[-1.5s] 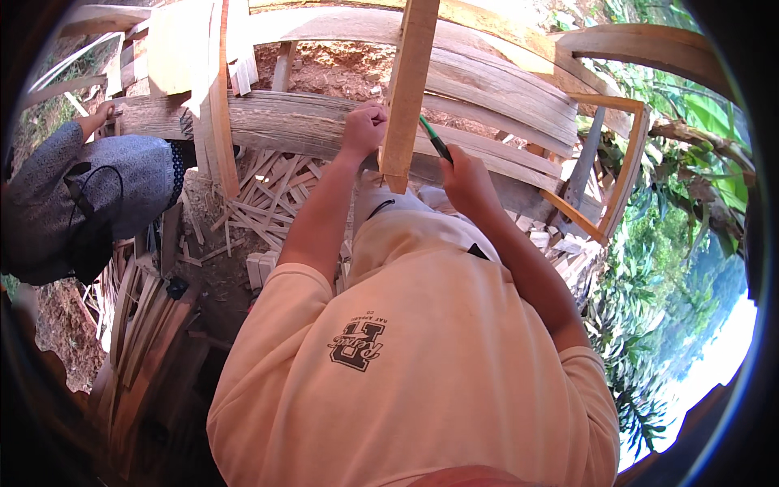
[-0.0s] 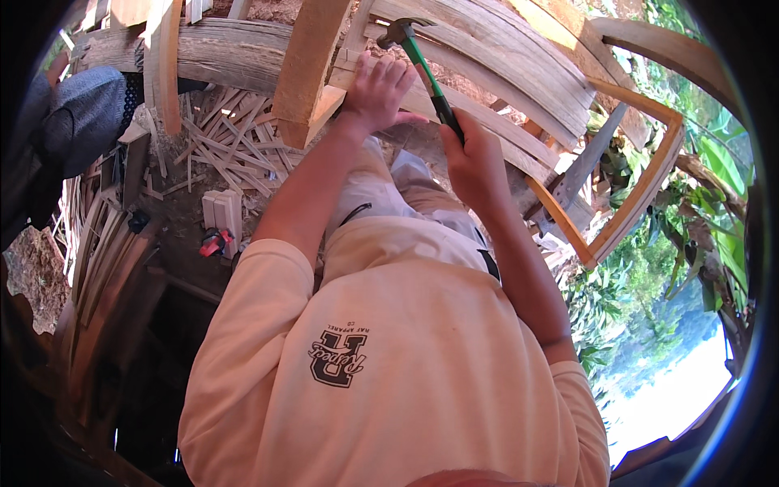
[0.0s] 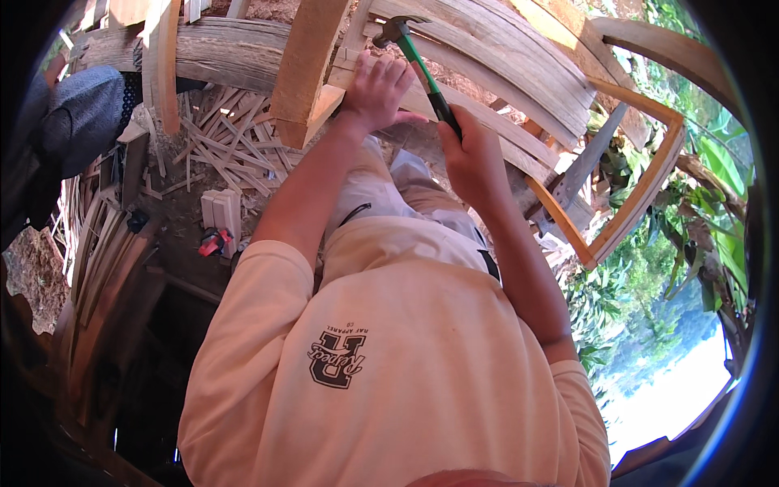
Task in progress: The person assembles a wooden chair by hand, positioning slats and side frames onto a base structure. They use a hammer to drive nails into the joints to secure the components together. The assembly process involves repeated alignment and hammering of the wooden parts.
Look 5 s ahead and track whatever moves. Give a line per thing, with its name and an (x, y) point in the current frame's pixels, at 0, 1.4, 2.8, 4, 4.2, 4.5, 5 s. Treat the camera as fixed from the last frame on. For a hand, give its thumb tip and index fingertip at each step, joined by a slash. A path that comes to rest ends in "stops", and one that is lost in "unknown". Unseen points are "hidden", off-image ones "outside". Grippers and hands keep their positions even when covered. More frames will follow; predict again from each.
claw hammer with green and black handle: (424, 73) (389, 62) (407, 31) (400, 31) (378, 39) (359, 12) (352, 16)
left hand: (420, 114)/(410, 69) (407, 105)/(408, 69) (424, 118)/(411, 68) (420, 116)/(408, 67) (414, 111)/(410, 71) (422, 106)/(416, 68) (426, 98)/(423, 64)
right hand: (444, 126)/(443, 115) (408, 104)/(409, 84) (427, 57)/(421, 50) (404, 72)/(416, 71) (361, 59)/(380, 56) (362, 49)/(369, 44) (370, 54)/(377, 47)

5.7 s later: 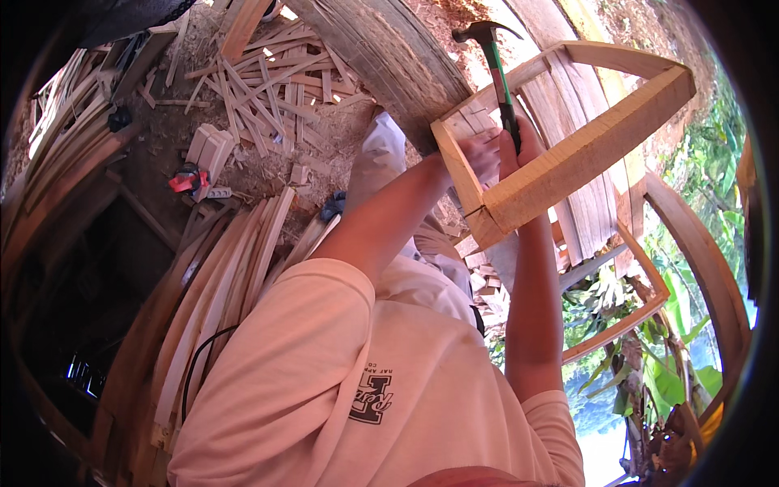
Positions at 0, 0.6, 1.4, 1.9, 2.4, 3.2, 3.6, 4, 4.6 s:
claw hammer with green and black handle: (500, 85) (527, 140) (540, 137) (559, 129) (558, 127) (538, 141) (539, 140) (531, 140) (532, 135)
left hand: (493, 166)/(511, 148) (496, 164)/(513, 146) (496, 168)/(512, 151) (494, 177)/(512, 152) (498, 175)/(514, 153) (494, 173)/(511, 154) (495, 170)/(508, 151) (499, 172)/(511, 154) (491, 189)/(511, 155)
right hand: (499, 136)/(509, 125) (519, 210)/(525, 187) (541, 201)/(541, 181) (537, 198)/(534, 180) (539, 200)/(541, 182) (531, 195)/(526, 185) (552, 183)/(545, 191) (536, 195)/(536, 184) (531, 174)/(539, 145)

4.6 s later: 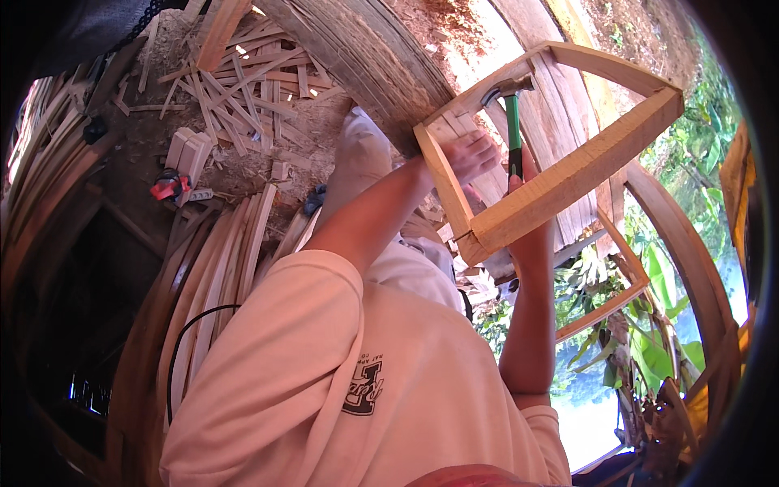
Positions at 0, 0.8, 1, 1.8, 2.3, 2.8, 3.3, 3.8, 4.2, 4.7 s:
claw hammer with green and black handle: (515, 141) (487, 155) (485, 156) (473, 161) (488, 154) (479, 159) (464, 163) (478, 155) (506, 130) (502, 148)
left hand: (473, 185)/(493, 153) (481, 173)/(491, 153) (483, 172)/(493, 153) (486, 167)/(494, 151) (485, 164)/(491, 150) (483, 163)/(486, 152) (484, 159)/(485, 150) (482, 161)/(486, 150) stops
right hand: (514, 180)/(522, 150) (475, 199)/(480, 184) (465, 203)/(473, 192) (450, 218)/(461, 195) (473, 206)/(476, 199) (466, 215)/(468, 206) (444, 218)/(443, 214) (466, 201)/(466, 201) (515, 184)/(515, 182) (507, 202)/(501, 193)

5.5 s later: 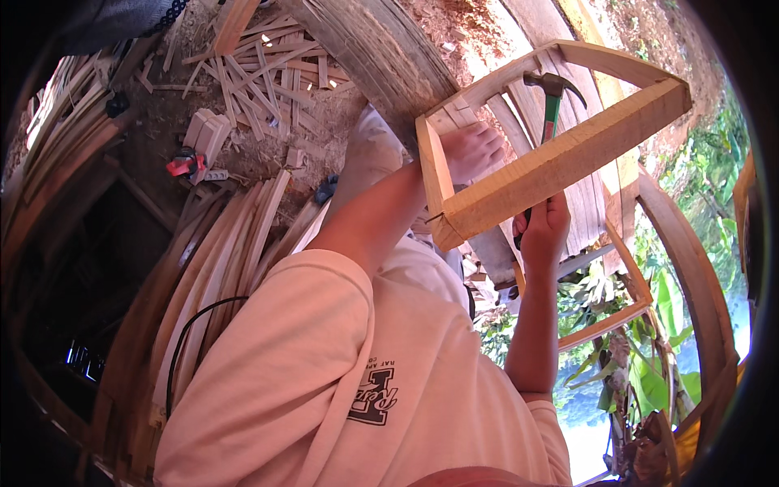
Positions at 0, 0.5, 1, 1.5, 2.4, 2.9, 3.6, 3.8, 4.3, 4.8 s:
claw hammer with green and black handle: (548, 131) (517, 141) (495, 154) (568, 126) (548, 134) (514, 145) (554, 135) (516, 146) (489, 156) (485, 161)
right hand: (529, 186)/(518, 190) (518, 190)/(508, 191) (511, 194)/(504, 191) (519, 196)/(510, 191) (514, 198)/(507, 193) (509, 198)/(504, 192) (504, 202)/(503, 190) (504, 204)/(501, 196) (498, 203)/(497, 189) (493, 208)/(494, 193)

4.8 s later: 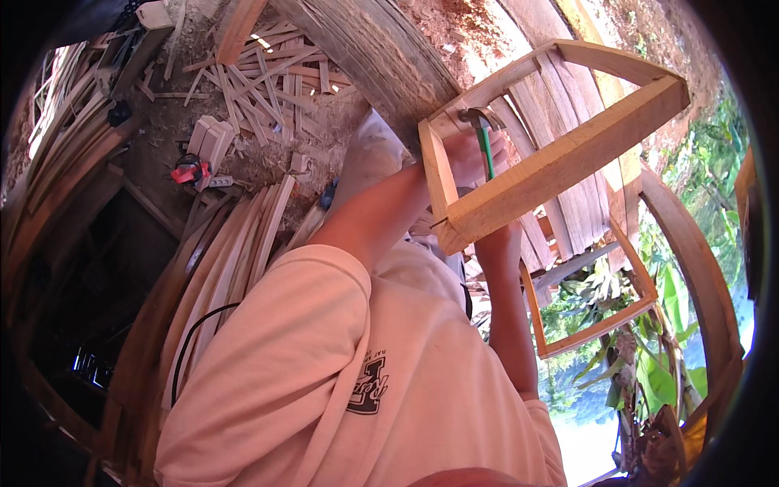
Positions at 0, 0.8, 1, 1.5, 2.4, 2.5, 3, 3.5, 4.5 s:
claw hammer with green and black handle: (489, 162) (508, 154) (497, 160) (496, 158) (489, 160) (507, 156) (499, 163) (530, 239) (514, 263)
left hand: (493, 156)/(490, 152) (493, 163)/(496, 152) (493, 162)/(499, 150) (492, 160)/(494, 153) (494, 161)/(497, 149) (489, 161)/(494, 151) (493, 165)/(495, 156) (484, 162)/(492, 140) outside
right hand: (498, 208)/(499, 193) (500, 205)/(501, 190) (506, 206)/(505, 191) (508, 201)/(509, 183) (506, 200)/(506, 184) (511, 206)/(513, 189) (504, 201)/(506, 188) (511, 266)/(517, 259) (490, 282)/(491, 279)

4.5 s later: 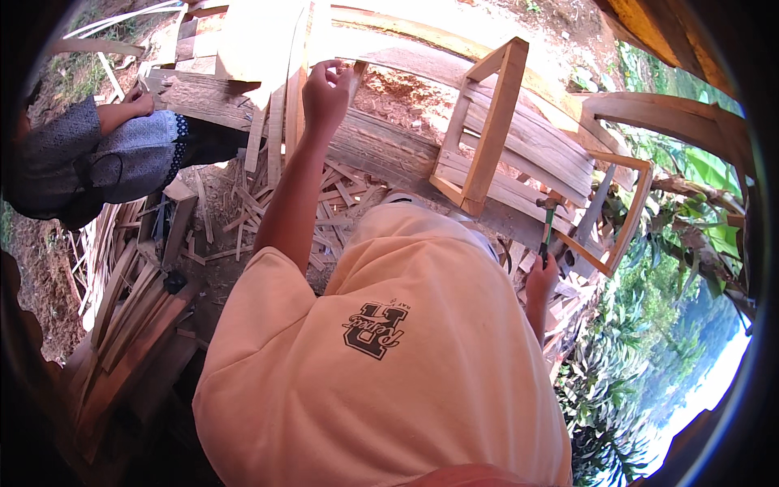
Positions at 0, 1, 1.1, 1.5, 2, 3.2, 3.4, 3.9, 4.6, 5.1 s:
claw hammer with green and black handle: (547, 234) (529, 246) (526, 242) (523, 236) (525, 243) (543, 267) (538, 268) (528, 267) (517, 251) (566, 294)
small metal nails: hidden hidden hidden hidden hidden hidden (255, 124) (245, 124) (240, 94) (525, 227)
left hand: (356, 75)/(342, 66) (338, 89)/(314, 83) (341, 88)/(322, 87) (329, 86)/(318, 93) (330, 96)/(323, 98) (245, 129)/(241, 137) (253, 129)/(250, 133) (243, 121)/(243, 124) (223, 95)/(221, 86) (523, 225)/(530, 211)
right hand: (540, 258)/(540, 257) (516, 271)/(519, 266) (515, 268)/(518, 263) (517, 256)/(519, 252) (520, 265)/(524, 259) (535, 283)/(539, 282) (537, 281)/(539, 280) (522, 282)/(526, 280) (527, 298)/(529, 299) (557, 304)/(551, 310)

